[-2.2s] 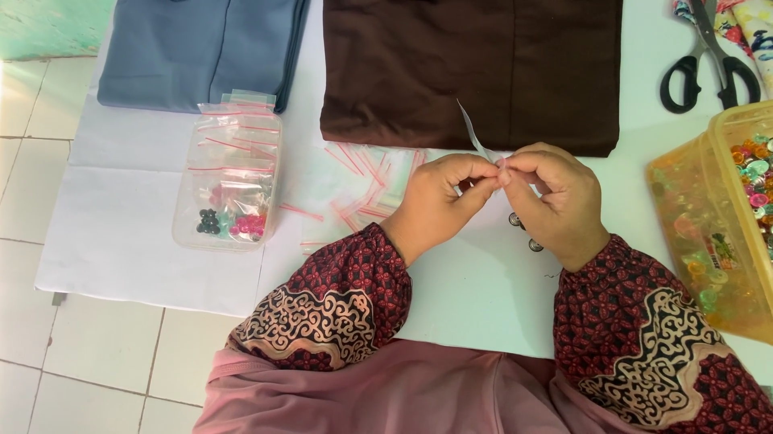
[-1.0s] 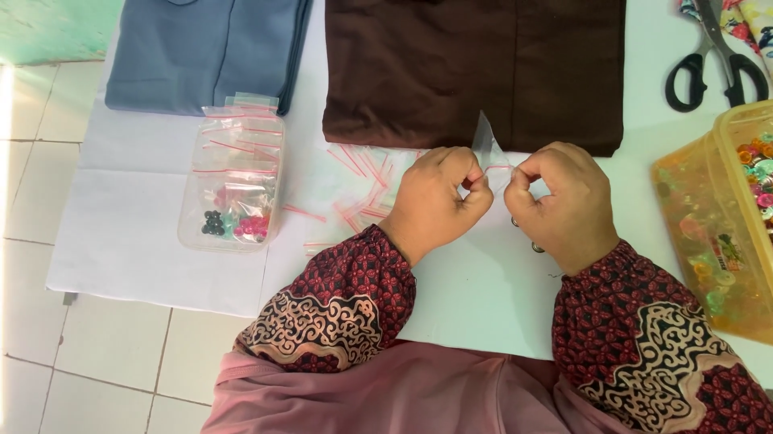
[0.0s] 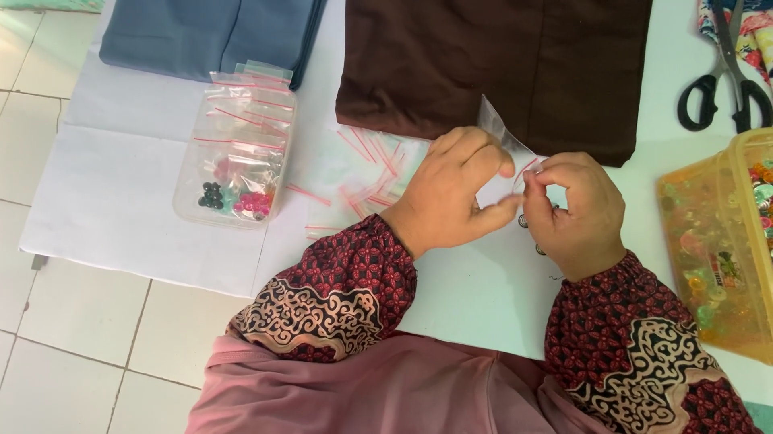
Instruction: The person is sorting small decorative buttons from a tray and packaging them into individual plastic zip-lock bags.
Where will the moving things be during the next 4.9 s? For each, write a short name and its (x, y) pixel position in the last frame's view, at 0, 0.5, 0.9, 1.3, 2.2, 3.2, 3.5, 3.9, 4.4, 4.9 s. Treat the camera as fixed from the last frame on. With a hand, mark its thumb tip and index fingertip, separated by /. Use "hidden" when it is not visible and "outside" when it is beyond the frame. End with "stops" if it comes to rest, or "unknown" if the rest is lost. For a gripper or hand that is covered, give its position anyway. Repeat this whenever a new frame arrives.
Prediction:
small clear zip-lock bag: (504, 140) (505, 159) (509, 182) (499, 187) (510, 147) (512, 180) (506, 189) (505, 190) (489, 146) (501, 165)
round metallic button: hidden hidden hidden hidden (537, 213) hidden hidden hidden (544, 211) (544, 178)
left hand: (515, 193)/(507, 171) (517, 174)/(541, 151) (524, 207)/(529, 156) (519, 180)/(518, 154) (491, 162)/(495, 119) (526, 195)/(536, 144) (522, 181)/(530, 153) (526, 185)/(528, 158) (515, 176)/(502, 119) (520, 199)/(517, 138)
right hand: (533, 174)/(538, 179) (526, 183)/(535, 184) (533, 176)/(533, 186) (510, 182)/(501, 180) (531, 172)/(529, 164) (514, 179)/(514, 172) (506, 188)/(516, 175) (518, 183)/(515, 179) (542, 217)/(539, 208) (555, 183)/(553, 179)

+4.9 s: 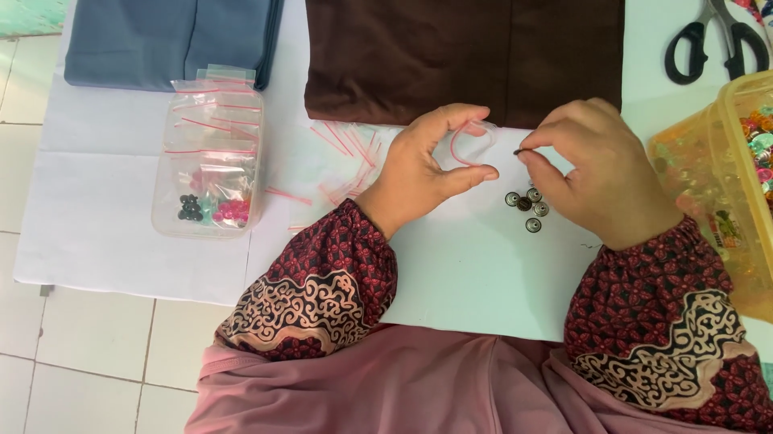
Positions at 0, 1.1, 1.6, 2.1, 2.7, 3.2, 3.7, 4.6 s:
small clear zip-lock bag: (471, 143) (471, 146) (484, 169) (431, 123) (471, 153) (417, 113) (434, 122) (419, 118)
dark round metallic button: (524, 204) (524, 204) (524, 204) (524, 204) (521, 148) hidden hidden hidden
left hand: (495, 177)/(485, 113) (495, 180)/(487, 115) (501, 200)/(502, 139) (458, 131)/(442, 79) (492, 185)/(487, 125) (453, 125)/(428, 71) (460, 132)/(444, 78) (440, 112)/(425, 65)
right hand: (530, 156)/(528, 152) (531, 174)/(532, 174) (515, 155)/(514, 147) (517, 224)/(519, 206) (520, 159)/(526, 161) (537, 173)/(546, 160) (539, 189)/(534, 190) (510, 198)/(511, 192)

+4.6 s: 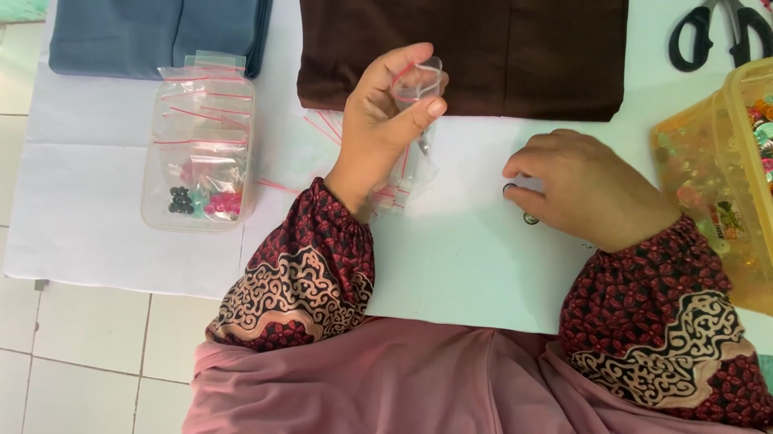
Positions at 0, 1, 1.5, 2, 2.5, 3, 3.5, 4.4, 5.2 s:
small clear zip-lock bag: (419, 106) (446, 126) (389, 84) (428, 117) (438, 120) (492, 175) (399, 101) (464, 155) (464, 145)
round metallic button: (537, 199) (537, 199) (537, 199) (537, 199) (524, 193) (534, 146) hidden hidden hidden
round metallic button: (530, 218) (530, 218) (530, 218) (530, 218) (530, 218) (530, 218) (530, 197) (529, 149) hidden
left hand: (441, 100)/(426, 49) (463, 145)/(459, 81) (374, 59)/(383, 28) (442, 103)/(447, 64) (460, 126)/(458, 77) (513, 215)/(522, 150) (365, 69)/(388, 35) (487, 189)/(496, 131) (490, 160)/(469, 116)
right hand: (513, 190)/(514, 183) (534, 152)/(533, 141) (551, 186)/(544, 192) (549, 197)/(535, 196) (521, 205)/(525, 214) (530, 166)/(525, 165) (504, 201)/(511, 195) (534, 146)/(529, 164) (465, 189)/(488, 167)

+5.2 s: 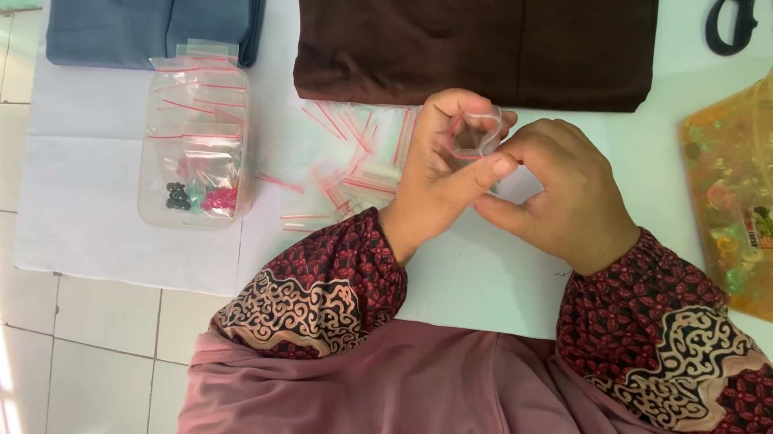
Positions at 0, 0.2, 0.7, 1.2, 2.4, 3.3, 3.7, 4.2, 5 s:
small clear zip-lock bag: (478, 142) (490, 134) (514, 104) (522, 111) (529, 104) (501, 160) (518, 145) (530, 138) (516, 140)
left hand: (506, 161)/(484, 112) (505, 167)/(488, 91) (510, 167)/(507, 120) (506, 163)/(504, 112) (506, 168)/(507, 114) (503, 145)/(502, 147) (509, 155)/(515, 155) (508, 178)/(523, 146) (478, 136)/(495, 146)
right hand: (478, 188)/(504, 165) (501, 162)/(511, 165) (534, 138)/(532, 123) (517, 150)/(528, 115) (541, 131)/(546, 103) (519, 150)/(520, 144) (542, 128)/(549, 127) (565, 106)/(567, 111) (549, 133)/(549, 127)

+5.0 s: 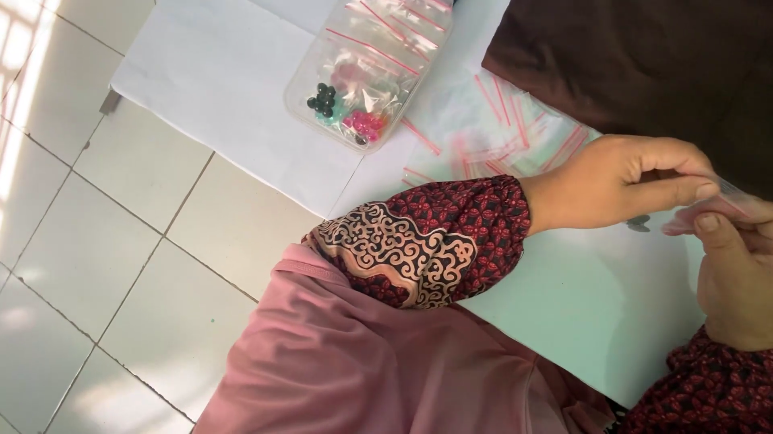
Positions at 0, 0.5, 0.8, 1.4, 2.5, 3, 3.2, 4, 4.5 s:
small clear zip-lock bag: (688, 207) (633, 210) (461, 104) (385, 93) (371, 86) stops
left hand: (707, 190)/(706, 206) (603, 196)/(619, 184) (423, 92)/(427, 82) (366, 119)/(374, 95) (733, 245)/outside (688, 245)/(748, 191) (677, 242)/(739, 194) (680, 275)/(727, 255) outside
right hand: (704, 214)/(706, 208) (648, 216)/(646, 220) (474, 116)/(475, 106) (367, 130)/(378, 114) (751, 229)/(742, 217) (706, 220)/(698, 197) (703, 217)/(695, 202) (719, 303)/(729, 284) outside

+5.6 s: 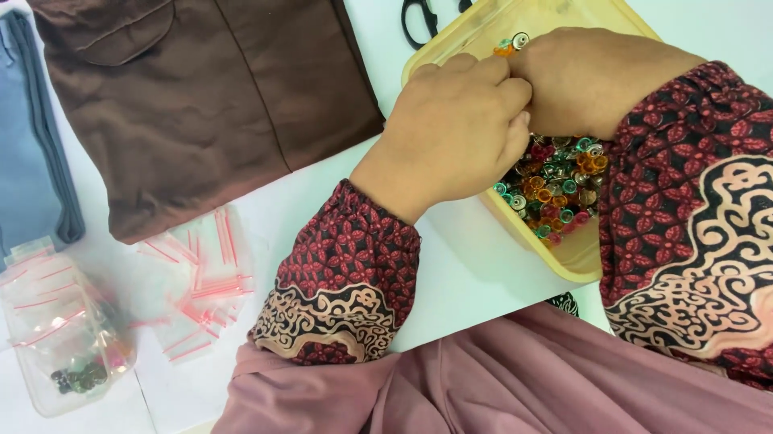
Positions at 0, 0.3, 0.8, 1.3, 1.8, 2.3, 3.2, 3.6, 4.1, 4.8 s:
left hand: (522, 111)/(501, 117) (519, 111)/(495, 125) (524, 109)/(501, 118) (534, 109)/(525, 91) (524, 90)/(527, 83) (527, 90)/(535, 77) (304, 249)/(310, 235) (311, 237)/(312, 225) (447, 183)/(466, 176) (517, 80)/(484, 108)
right hand: (543, 110)/(545, 116) (542, 123)/(545, 129) (547, 110)/(548, 120) (535, 88)/(518, 81) (529, 95)/(525, 103) (524, 90)/(530, 96) (329, 229)/(348, 228) (334, 225)/(344, 217) (535, 123)/(538, 104) (536, 135)/(564, 121)

